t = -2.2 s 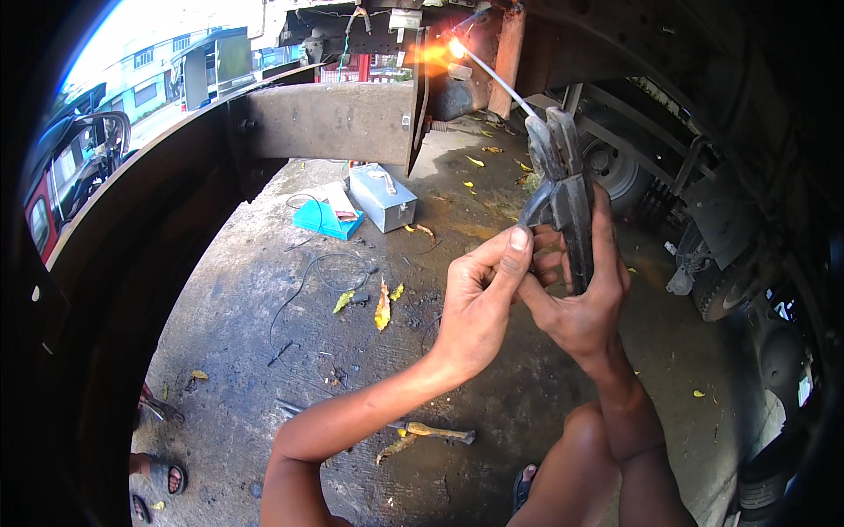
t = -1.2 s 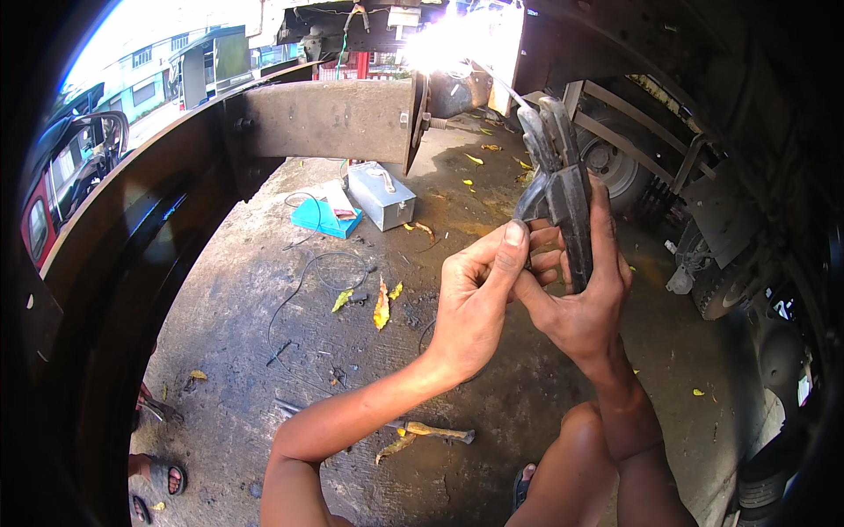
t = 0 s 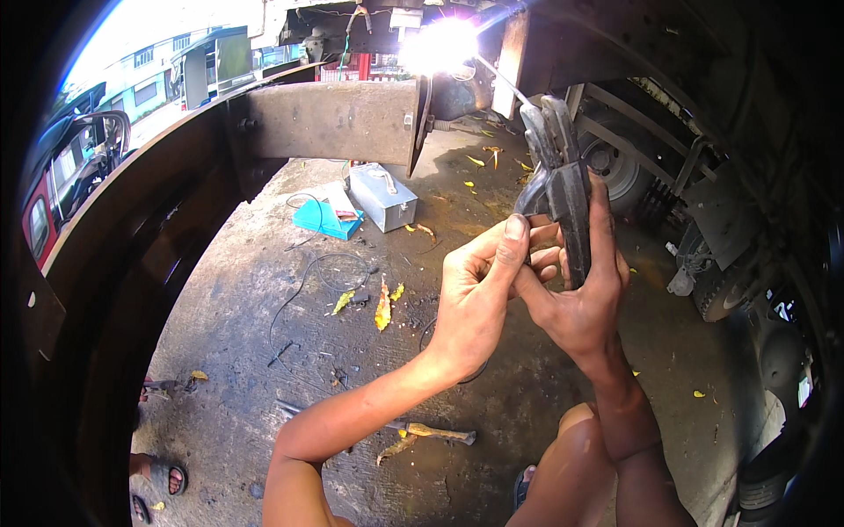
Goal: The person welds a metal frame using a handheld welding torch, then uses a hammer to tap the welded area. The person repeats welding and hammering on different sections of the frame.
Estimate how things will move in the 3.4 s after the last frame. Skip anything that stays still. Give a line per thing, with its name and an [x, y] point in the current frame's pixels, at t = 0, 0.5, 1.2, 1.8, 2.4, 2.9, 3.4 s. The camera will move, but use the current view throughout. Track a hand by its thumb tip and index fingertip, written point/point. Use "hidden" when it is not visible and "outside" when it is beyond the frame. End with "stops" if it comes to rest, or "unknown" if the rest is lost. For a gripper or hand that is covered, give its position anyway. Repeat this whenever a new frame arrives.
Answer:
left hand: [511, 220]/[552, 222] [510, 220]/[546, 221] [520, 223]/[556, 231] [504, 211]/[548, 215] [499, 209]/[535, 210] [497, 207]/[538, 208] [506, 209]/[546, 215]
right hand: [523, 252]/[589, 172] [513, 257]/[585, 169] [515, 262]/[590, 174] [511, 250]/[582, 162] [514, 243]/[580, 159] [505, 246]/[580, 156] [508, 247]/[582, 162]

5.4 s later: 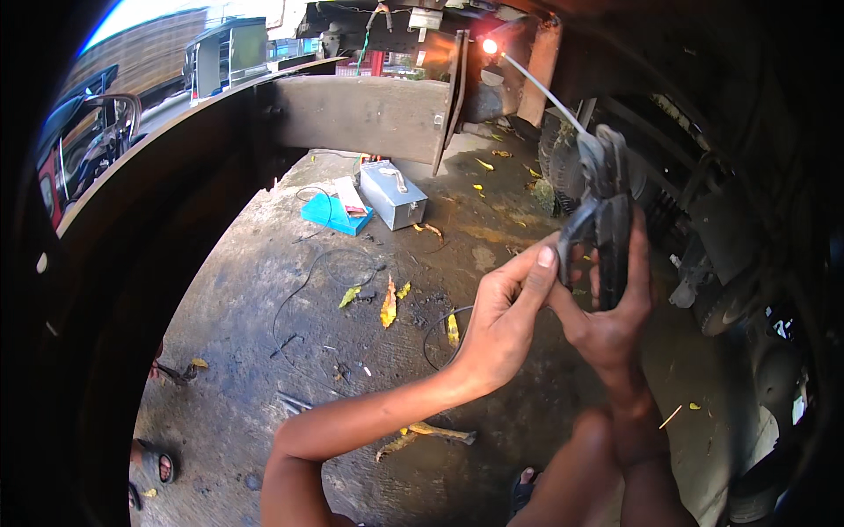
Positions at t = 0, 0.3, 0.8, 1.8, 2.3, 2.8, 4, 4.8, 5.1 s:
black welding electrode holder with rod: [608, 215] [641, 216] [629, 102] [610, 90] [609, 90] [608, 89] [615, 127] [546, 264] [452, 306]
left hand: [543, 245]/[568, 239] [574, 262]/[587, 242] [628, 230]/[592, 140] [615, 218]/[574, 142] [615, 219]/[577, 138] [609, 215]/[576, 134] [613, 237]/[575, 163] [539, 305]/[532, 264] [462, 342]/[445, 302]
right hand: [547, 273]/[619, 195] [584, 284]/[655, 195] [604, 187]/[654, 79] [588, 175]/[631, 68] [597, 167]/[627, 68] [586, 173]/[628, 65] [579, 207]/[640, 105] [498, 333]/[554, 245] [442, 364]/[471, 292]

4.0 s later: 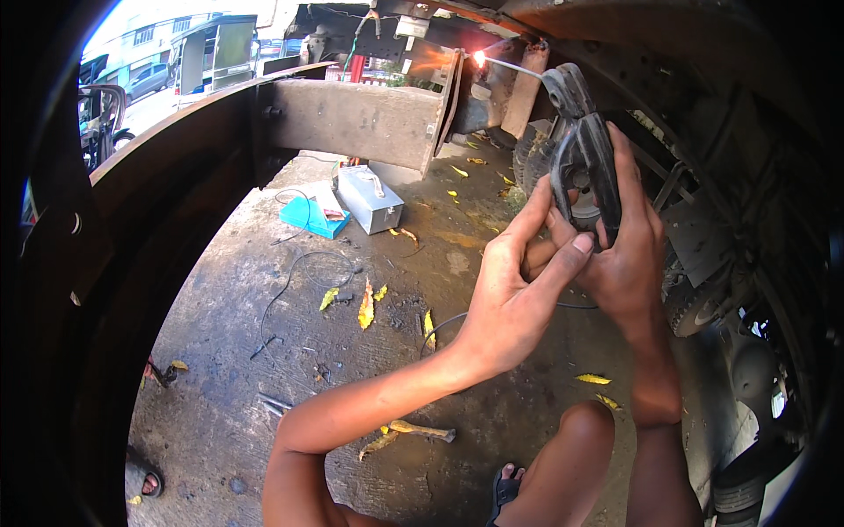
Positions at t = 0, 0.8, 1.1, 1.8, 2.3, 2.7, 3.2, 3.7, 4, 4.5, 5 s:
black welding electrode holder with rod: [589, 148] [525, 266] [438, 305] [374, 394] [299, 397] [275, 397] [263, 381] [264, 396] [275, 384] [265, 394] [261, 398]
hammer with yellow handle: [400, 427] [400, 427] [400, 427] [400, 427] [400, 427] [395, 428] [421, 458] [480, 259] [492, 202] [481, 197] [471, 207]
left hand: [585, 240]/[553, 178] [520, 301]/[512, 266] [449, 337]/[431, 302] [383, 393]/[330, 390] [303, 386]/[277, 378] [275, 383]/[247, 377] [260, 373]/[232, 364] [263, 380]/[240, 375] [277, 372]/[239, 366] [263, 378]/[239, 372] [264, 385]/[241, 376]
right hand: [556, 215]/[612, 128] [481, 329]/[532, 250] [427, 361]/[455, 293] [400, 426]/[385, 364] [431, 400]/[430, 387] [410, 439]/[406, 420] [418, 470]/[417, 462] [469, 273]/[472, 261] [481, 213]/[493, 209] [474, 209]/[489, 206] [470, 216]/[485, 212]

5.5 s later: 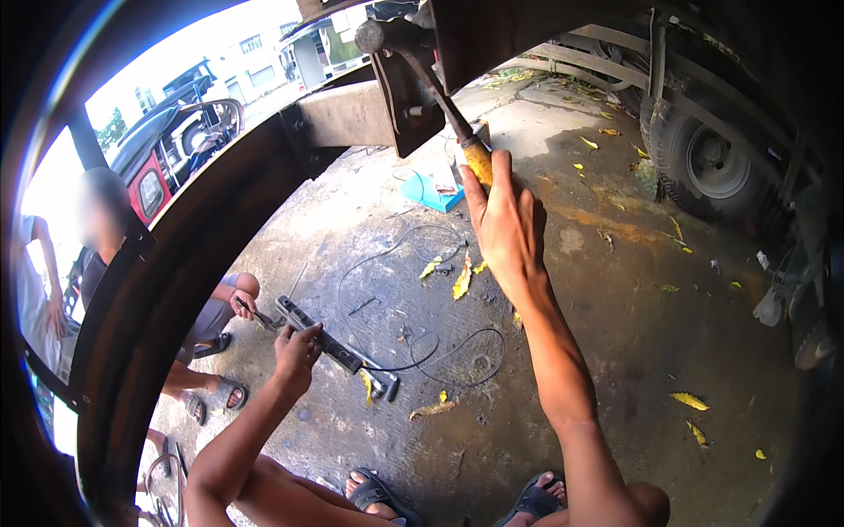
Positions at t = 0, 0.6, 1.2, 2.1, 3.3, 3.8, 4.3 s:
hammer with yellow handle: [479, 162] [464, 158] [467, 165] [467, 166] [454, 168] stops
right hand: [464, 174]/[493, 171] [452, 169]/[481, 160] [455, 176]/[483, 169] [446, 180]/[474, 179] [430, 182]/[457, 183] [438, 180]/[464, 182] [435, 187]/[461, 189]

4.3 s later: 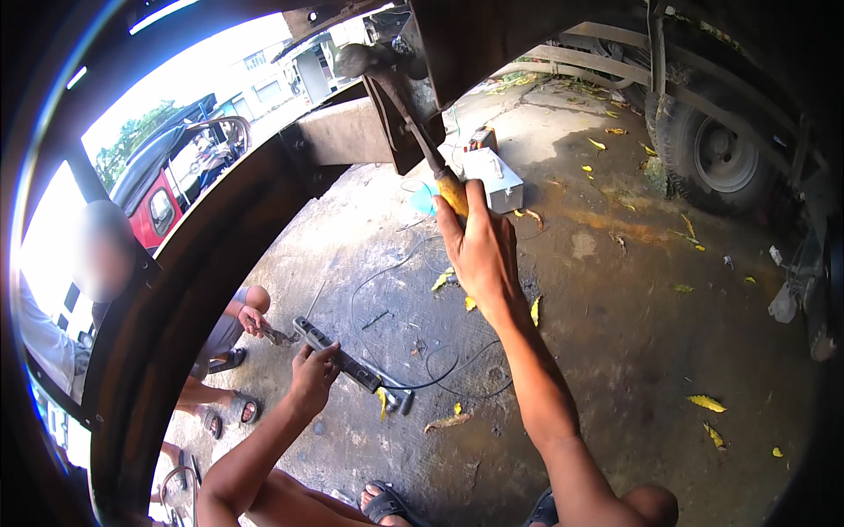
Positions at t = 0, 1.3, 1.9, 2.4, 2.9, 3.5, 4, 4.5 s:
black welding electrode holder with rod: [336, 354] [350, 354] [354, 361] [375, 353] [432, 327] [400, 321] [392, 333] [487, 225]
hammer with yellow handle: [452, 192] [432, 184] [491, 358] [428, 355] stops
left hand: [337, 345]/[330, 338] [348, 345]/[339, 340] [349, 346]/[341, 343] [381, 347]/[365, 335] [360, 421]/[377, 380] [267, 501]/[255, 464] [251, 499]/[247, 467] [266, 404]/[306, 359]
right hand: [441, 201]/[468, 202] [457, 197]/[484, 196] [499, 368]/[513, 358] [473, 328]/[482, 315] [437, 347]/[442, 339] [408, 345]/[413, 325] [399, 356]/[406, 331] [456, 271]/[483, 233]

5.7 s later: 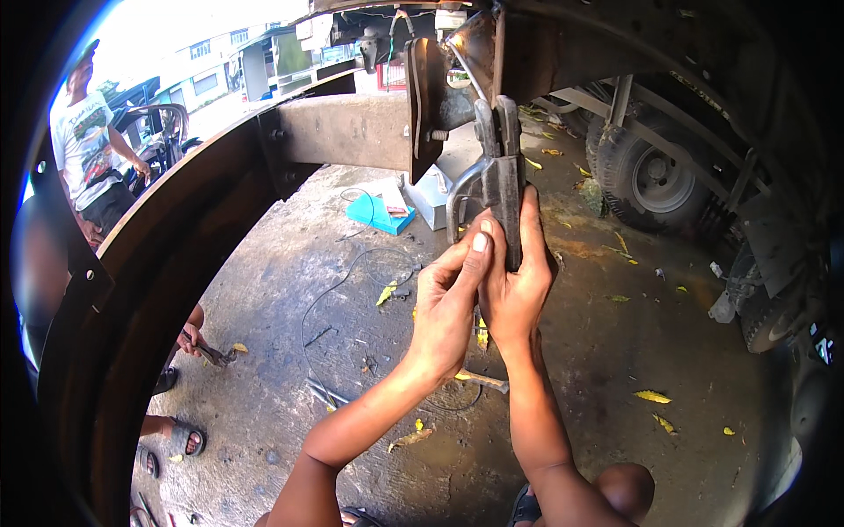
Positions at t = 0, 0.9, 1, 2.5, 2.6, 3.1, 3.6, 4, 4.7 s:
black welding electrode holder with rod: [502, 182] [513, 194] [508, 193] [496, 198] [496, 198] [495, 188] [504, 197] [496, 192] [497, 189]

